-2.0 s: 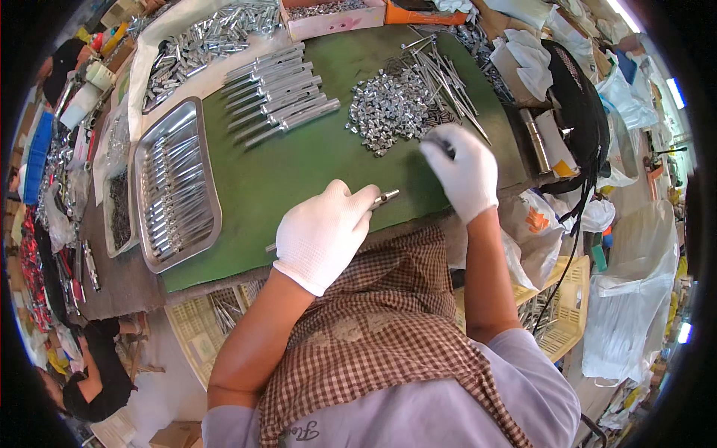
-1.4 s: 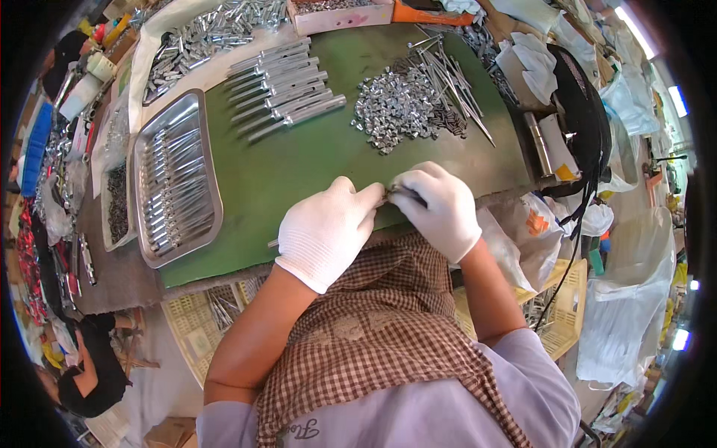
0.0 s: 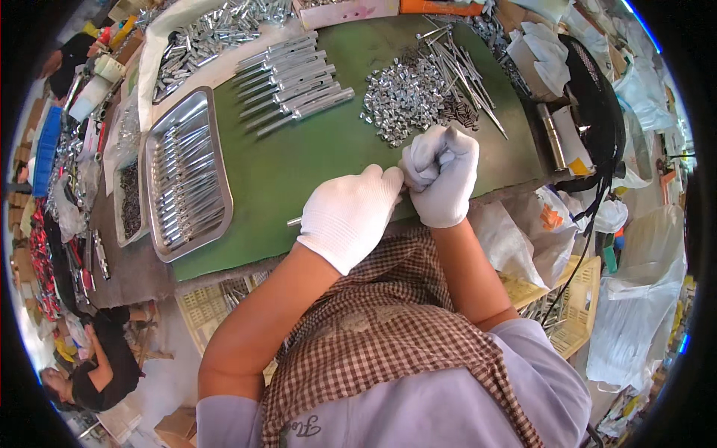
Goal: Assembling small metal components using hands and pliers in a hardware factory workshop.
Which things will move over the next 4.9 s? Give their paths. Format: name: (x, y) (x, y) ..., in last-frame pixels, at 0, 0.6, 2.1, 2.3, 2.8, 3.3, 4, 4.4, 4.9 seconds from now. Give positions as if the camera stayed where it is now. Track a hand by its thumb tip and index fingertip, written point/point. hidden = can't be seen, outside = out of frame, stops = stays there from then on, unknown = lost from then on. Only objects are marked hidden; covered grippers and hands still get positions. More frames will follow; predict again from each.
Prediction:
steel rod with cylindrical sleeve: (306, 111) (306, 111) (338, 200) (340, 199) (337, 198) (340, 213) stops
small dark metal hand tool: (444, 151) (442, 162) (416, 172) (414, 170) (404, 170) (448, 112) (415, 190) (435, 127) (433, 182)
left hand: (390, 200)/(380, 191) (256, 287)/(245, 267) (352, 204)/(369, 183) (349, 204)/(363, 185) (353, 200)/(361, 183) (366, 207)/(375, 194) (373, 202)/(379, 189) stops
right hand: (449, 128)/(420, 169) (442, 129)/(416, 127) (393, 187)/(391, 177) (390, 185)/(388, 174) (385, 185)/(386, 173) (435, 112)/(437, 105) (403, 195)/(407, 181) (420, 131)/(425, 121) (415, 184)/(415, 174)

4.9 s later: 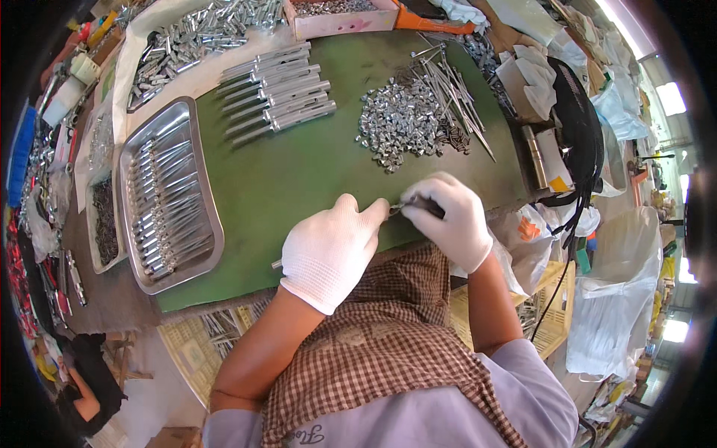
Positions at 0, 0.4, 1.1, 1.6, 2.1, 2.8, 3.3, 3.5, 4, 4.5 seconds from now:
steel rod with cylindrical sleeve: (338, 235) (337, 236) (340, 234) (335, 238) (259, 299) hidden hidden hidden hidden hidden
steel rod with cylindrical sleeve: (286, 123) (286, 123) (286, 123) (286, 123) (286, 123) (284, 128) (335, 230) (336, 236) (349, 229) (339, 242)
small dark metal hand tool: (428, 206) (413, 212) (452, 174) (437, 184) (448, 179) (421, 182) (410, 197) (401, 209) (417, 204) (445, 134)
left hand: (368, 227)/(375, 211) (367, 228)/(377, 211) (370, 229)/(381, 206) (367, 232)/(378, 213) (291, 286)/(279, 280) (309, 136)/(300, 123) (357, 238)/(358, 204) (357, 242)/(361, 209) (353, 233)/(371, 211) (357, 235)/(371, 222)
right hand: (410, 208)/(411, 198) (399, 216)/(407, 210) (451, 156)/(420, 172) (457, 159)/(414, 195) (452, 162)/(435, 166) (407, 179)/(390, 179) (399, 203)/(384, 202) (389, 216)/(390, 212) (398, 216)/(397, 200) (432, 134)/(430, 126)

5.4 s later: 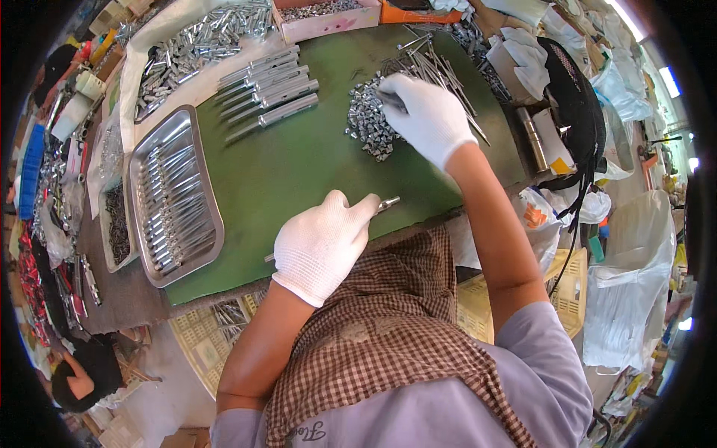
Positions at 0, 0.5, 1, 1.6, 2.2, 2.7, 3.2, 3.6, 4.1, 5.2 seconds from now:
steel rod with cylindrical sleeve: (335, 228) (336, 229) (337, 229) (336, 228) (332, 227) (330, 229) (331, 228) (304, 249) hidden hidden
small dark metal hand tool: (391, 100) (397, 208) (445, 143) (435, 162) (404, 201) (410, 186) (415, 177) (430, 158) (421, 181) (389, 158)
left hand: (359, 221)/(367, 208) (359, 222)/(366, 209) (359, 221)/(366, 207) (360, 221)/(369, 206) (362, 219)/(369, 203) (360, 221)/(373, 196) (365, 223)/(368, 208) (337, 243)/(320, 237) (325, 148)/(303, 130) (298, 107)/(290, 108)
right hand: (388, 110)/(389, 103) (390, 209)/(393, 200) (435, 147)/(442, 139) (434, 167)/(436, 158) (394, 204)/(395, 194) (394, 193)/(408, 178) (431, 145)/(399, 188) (442, 137)/(421, 157) (425, 144)/(406, 143) (378, 162)/(372, 158)

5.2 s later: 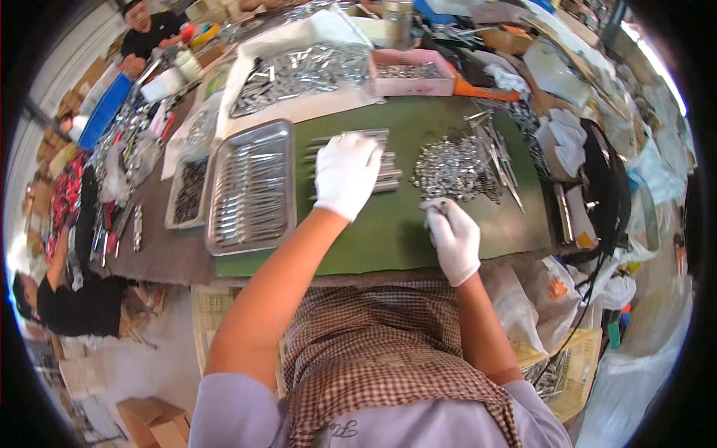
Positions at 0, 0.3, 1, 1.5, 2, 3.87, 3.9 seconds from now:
steel rod with cylindrical sleeve: (350, 151) (358, 199) (360, 250) (389, 260) (392, 246) (369, 252) (370, 252)
small dark metal hand tool: (440, 212) (431, 221) (438, 233) (431, 246) (460, 216) (441, 248) (441, 248)
left hand: (378, 153)/(371, 153) (378, 214)/(374, 198) (389, 261)/(389, 238) (418, 267)/(410, 231) (401, 262)/(387, 209) (391, 263)/(398, 240) (390, 264)/(399, 240)
right hand: (431, 213)/(426, 209) (421, 224)/(419, 218) (431, 234)/(417, 234) (439, 250)/(430, 232) (452, 224)/(444, 207) (428, 251)/(423, 247) (427, 253)/(424, 247)

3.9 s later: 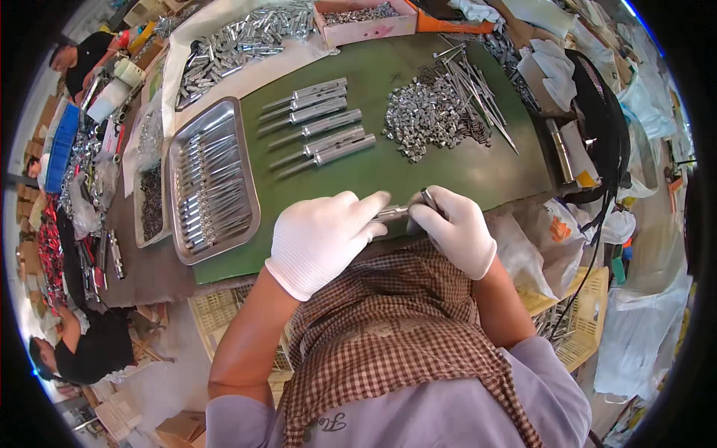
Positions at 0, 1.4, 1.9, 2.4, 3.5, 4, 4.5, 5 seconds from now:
steel rod with cylindrical sleeve: (350, 221) (367, 219) (386, 200) (395, 200) (364, 226) stops
small dark metal hand tool: (430, 202) (409, 65) (436, 70) (452, 185) (445, 166) (434, 202) (432, 201) (456, 165)
left hand: (375, 231)/(380, 202) (392, 216)/(399, 200) (408, 211)/(406, 198) (412, 209)/(409, 200) (391, 218)/(395, 204) (390, 217)/(395, 203) (391, 223)/(400, 200) (389, 219)/(396, 203)
right hand: (415, 210)/(410, 203) (405, 71)/(403, 62) (435, 77)/(427, 68) (437, 188)/(438, 177) (434, 168)/(438, 160) (423, 204)/(424, 195) (418, 203)/(427, 191) (460, 142)/(445, 174)

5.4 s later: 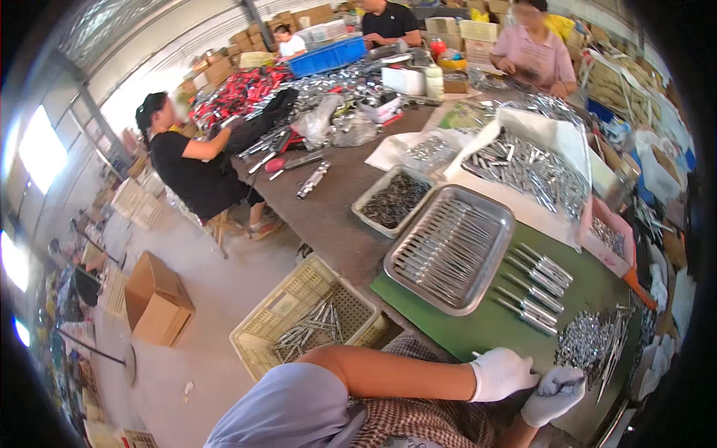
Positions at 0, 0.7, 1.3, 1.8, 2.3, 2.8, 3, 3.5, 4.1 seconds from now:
steel rod with cylindrical sleeve: (507, 367) (511, 367) (510, 365) (466, 358) hidden hidden hidden hidden hidden
steel rod with cylindrical sleeve: (528, 317) (528, 317) (528, 317) (528, 317) (528, 317) (514, 336) (519, 350) (513, 354) (505, 357)
small dark metal hand tool: (568, 384) (568, 384) (564, 382) (572, 380) (554, 388) (551, 382) (554, 379) (552, 383) (585, 366)
left hand: (514, 382)/(529, 375) (517, 384)/(530, 376) (520, 383)/(522, 375) (484, 372)/(480, 368) (510, 338)/(524, 327) (516, 351)/(527, 338) (517, 372)/(534, 357) (514, 365)/(536, 361) (513, 366)/(525, 364)
right hand: (585, 378)/(559, 386) (587, 377)/(563, 384) (583, 375)/(557, 386) (583, 374)/(575, 369) (547, 382)/(542, 378) (548, 380)/(545, 369) (550, 375)/(542, 367) (541, 377)/(545, 373) (579, 357)/(582, 352)

